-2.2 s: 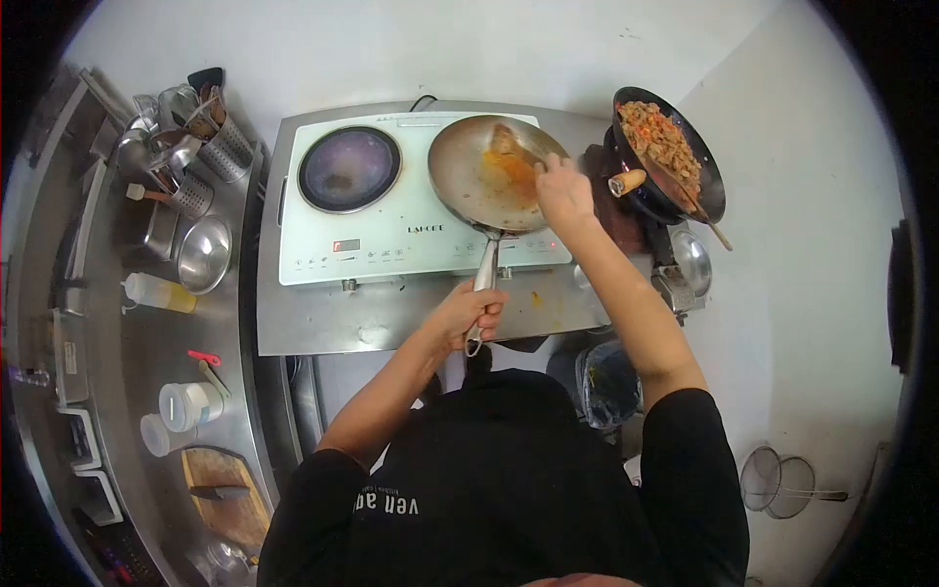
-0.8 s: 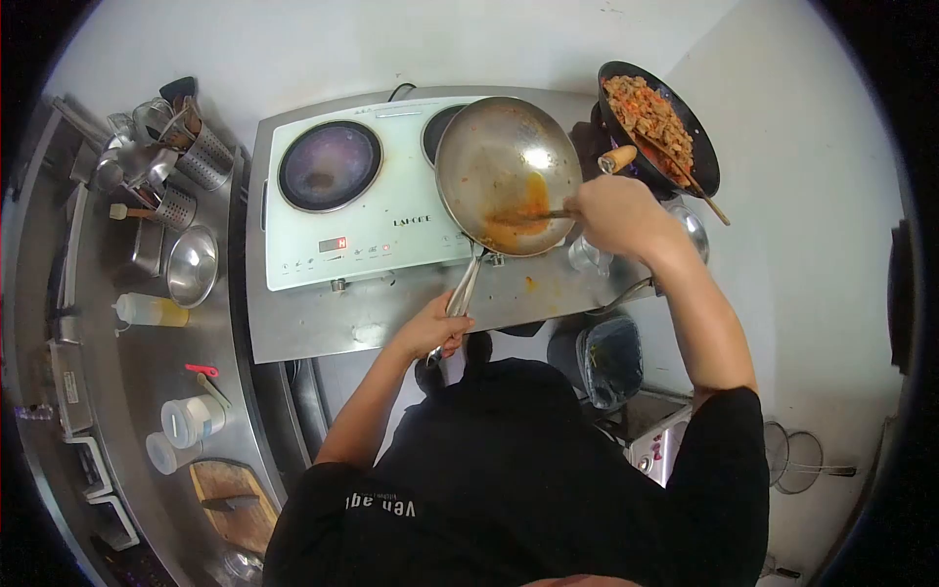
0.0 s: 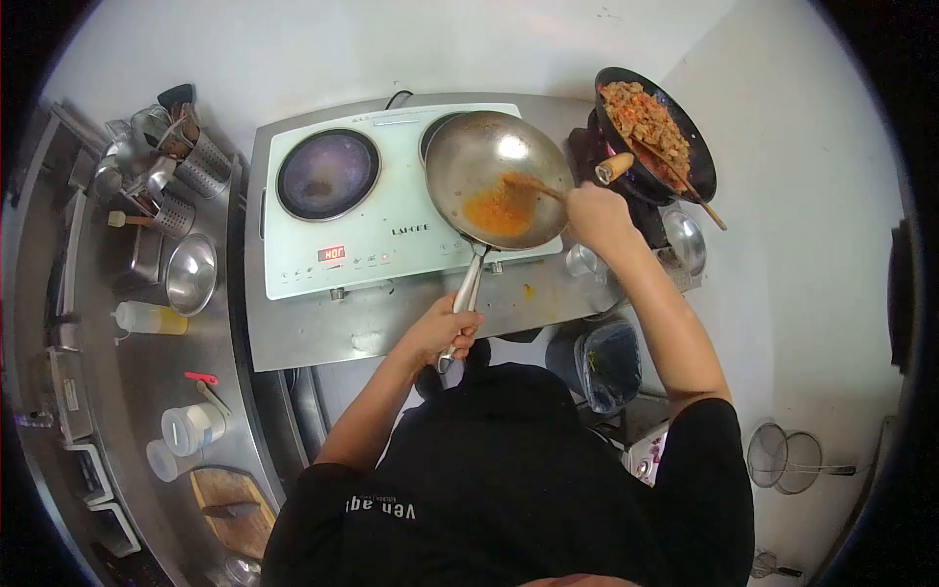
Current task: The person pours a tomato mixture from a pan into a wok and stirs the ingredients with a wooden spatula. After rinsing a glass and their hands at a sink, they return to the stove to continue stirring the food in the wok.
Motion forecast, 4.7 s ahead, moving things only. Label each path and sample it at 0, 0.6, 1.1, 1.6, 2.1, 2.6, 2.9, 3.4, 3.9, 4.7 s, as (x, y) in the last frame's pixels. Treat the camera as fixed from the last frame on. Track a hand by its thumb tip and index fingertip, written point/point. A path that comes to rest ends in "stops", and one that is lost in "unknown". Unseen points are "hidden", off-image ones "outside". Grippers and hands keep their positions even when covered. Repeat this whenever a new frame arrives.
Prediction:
stainless steel frying pan: (499, 181) (492, 178) (485, 179) (477, 169) (557, 43) (668, 67) (681, 61) (653, 43) (515, 77) (494, 168)
slotted wooden spatula: (549, 191) (559, 189) (492, 156) (549, 183) (733, 111) (757, 134) (747, 137) (749, 99) (648, 163) (538, 161)
left hand: (483, 314)/(472, 306) (501, 291)/(489, 291) (478, 296)/(475, 300) (446, 279)/(446, 279) (551, 138)/(559, 144) (698, 145)/(698, 146) (719, 153)/(711, 147) (672, 141)/(677, 141) (501, 229)/(516, 223) (470, 272)/(480, 268)
right hand: (576, 206)/(576, 207) (571, 211)/(574, 210) (529, 173)/(520, 157) (615, 224)/(605, 201) (783, 163)/(771, 144) (792, 168)/(783, 152) (782, 161)/(769, 149) (789, 144)/(781, 126) (695, 186)/(681, 174) (607, 237)/(633, 212)

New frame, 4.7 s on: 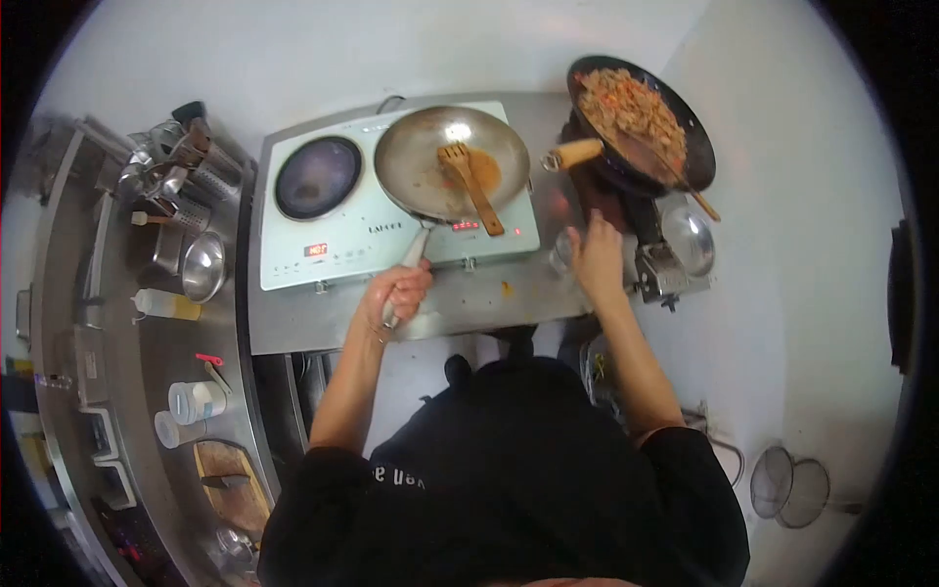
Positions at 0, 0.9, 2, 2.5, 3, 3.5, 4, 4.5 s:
stainless steel frying pan: (452, 164) (416, 202) (455, 144) stops
solid wooden spatula: (673, 173) (673, 173) (673, 173) (672, 161) (718, 175) (722, 130) (696, 114) (676, 98)
small clear measuring cup: (565, 252) (555, 230) (570, 253) (570, 242) stops
left hand: (412, 264)/(421, 261) (369, 314)/(372, 311) (397, 237)/(396, 238) (597, 162)/(577, 131) (579, 159)/(572, 144) (607, 157)/(572, 146) (610, 157)/(577, 153) (603, 153)/(571, 149)
right hand: (570, 229)/(600, 201) (572, 212)/(574, 202) (588, 263)/(594, 253) (694, 180)/(703, 174) (744, 200)/(740, 196) (761, 139)/(750, 136) (712, 116)/(718, 118) (692, 98)/(697, 97)

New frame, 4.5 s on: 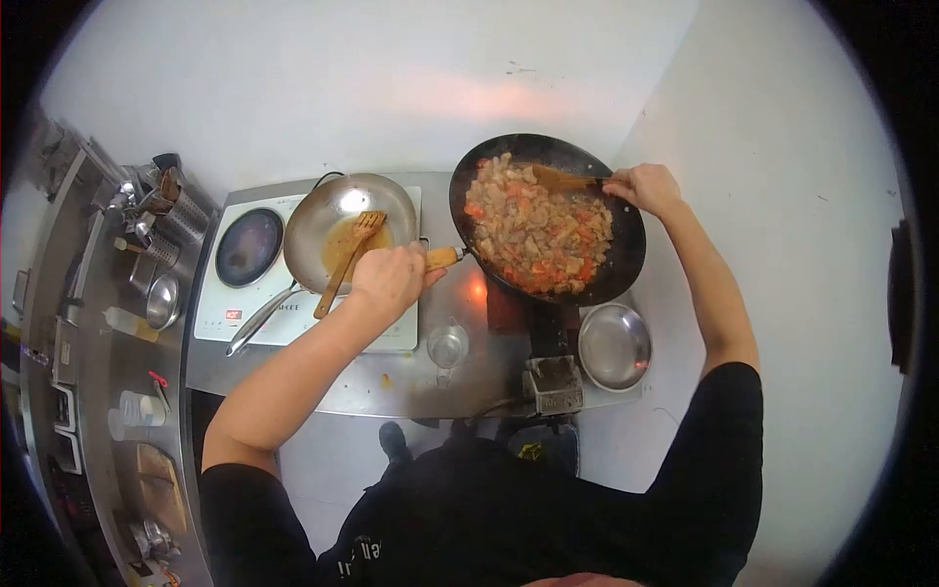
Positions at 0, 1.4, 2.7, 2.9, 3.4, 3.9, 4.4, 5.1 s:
solid wooden spatula: (596, 182) (522, 198) (667, 242) (621, 233) (598, 196) (583, 247) (623, 245) (647, 221)
right hand: (612, 181)/(624, 178) (542, 213)/(546, 216) (691, 248)/(699, 254) (634, 240)/(643, 242) (609, 197)/(614, 193) (617, 272)/(615, 269) (647, 248)/(650, 250) (668, 220)/(671, 222)

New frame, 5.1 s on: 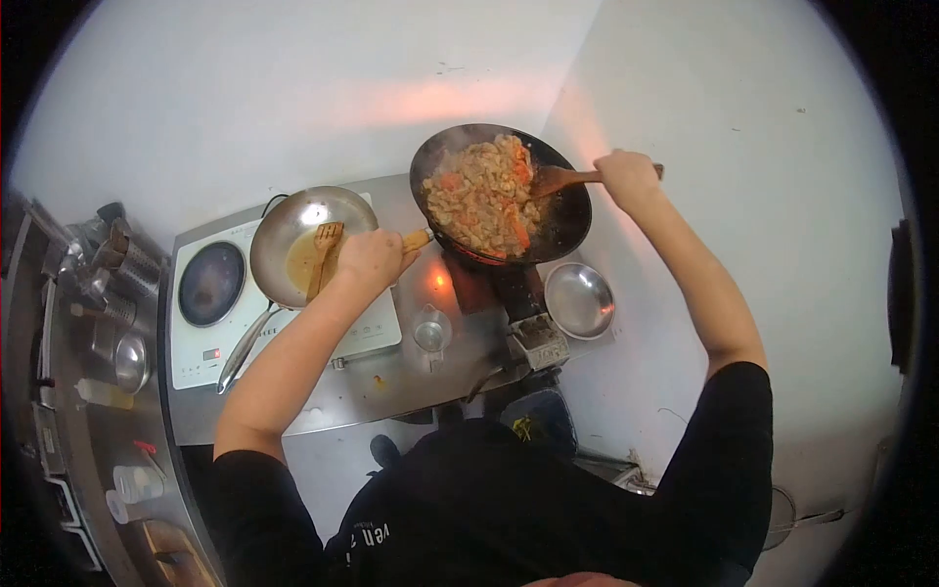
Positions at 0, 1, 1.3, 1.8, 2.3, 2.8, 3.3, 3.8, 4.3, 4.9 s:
solid wooden spatula: (590, 176) (562, 152) (526, 173) (546, 183) (508, 167) (523, 186) (568, 202) (573, 189) (568, 160) (596, 191)
right hand: (608, 172)/(609, 173) (579, 152)/(580, 152) (543, 174)/(542, 169) (569, 193)/(571, 196) (529, 175)/(532, 177) (545, 194)/(548, 196) (604, 207)/(598, 206) (606, 191)/(609, 197) (592, 162)/(593, 165) (609, 191)/(618, 195)

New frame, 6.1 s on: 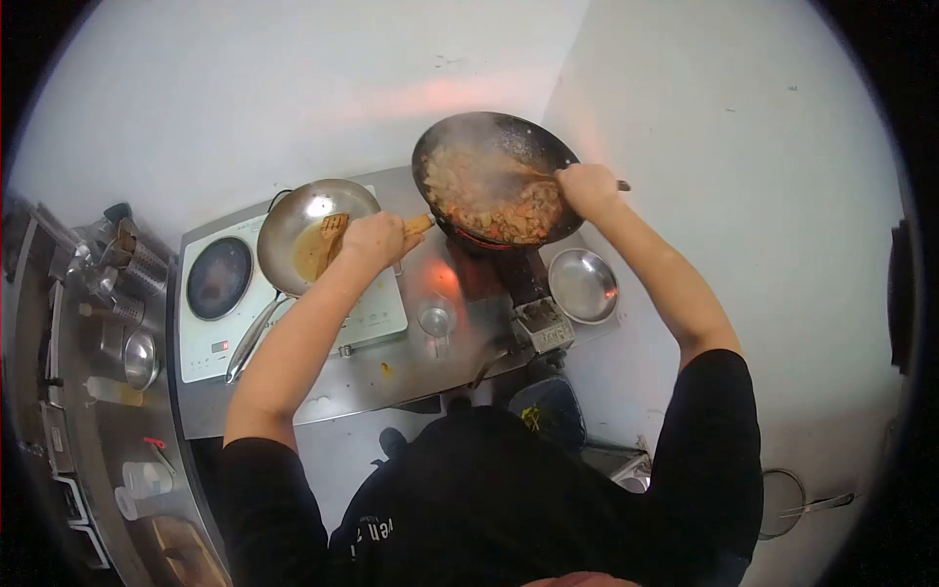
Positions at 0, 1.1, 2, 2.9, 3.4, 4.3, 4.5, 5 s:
solid wooden spatula: (552, 176) (560, 207) (591, 152) (529, 151) (548, 176) (480, 163) (523, 185) (552, 153)
right hand: (576, 181)/(578, 184) (585, 208)/(587, 211) (613, 154)/(610, 154) (541, 152)/(541, 148) (574, 178)/(574, 179) (501, 175)/(501, 178) (544, 183)/(545, 186) (570, 155)/(571, 158)

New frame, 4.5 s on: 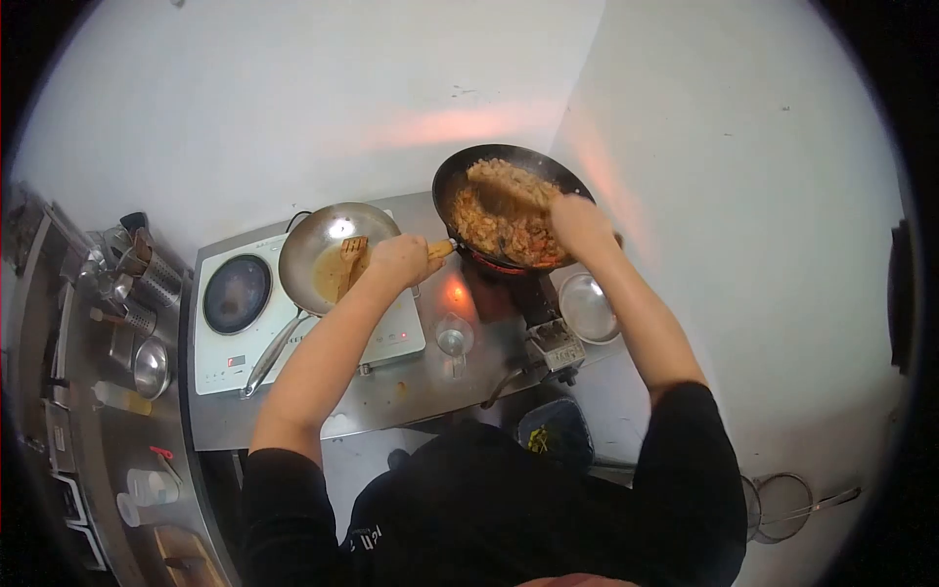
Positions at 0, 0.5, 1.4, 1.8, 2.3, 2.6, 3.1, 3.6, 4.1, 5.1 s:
solid wooden spatula: (540, 213) (565, 183) (604, 204) (578, 175) (568, 195) (575, 162) (592, 200) (593, 243) (523, 236) (580, 249)
left hand: (444, 259)/(415, 255) (445, 259)/(414, 256) (412, 259)/(410, 253) stops
right hand: (559, 211)/(560, 214) (582, 184)/(583, 187) (621, 205)/(624, 209) (593, 177)/(596, 176) (575, 195)/(576, 194) (581, 159)/(584, 158) (616, 200)/(606, 197) (614, 243)/(612, 246) (543, 240)/(543, 242) (597, 246)/(601, 247)

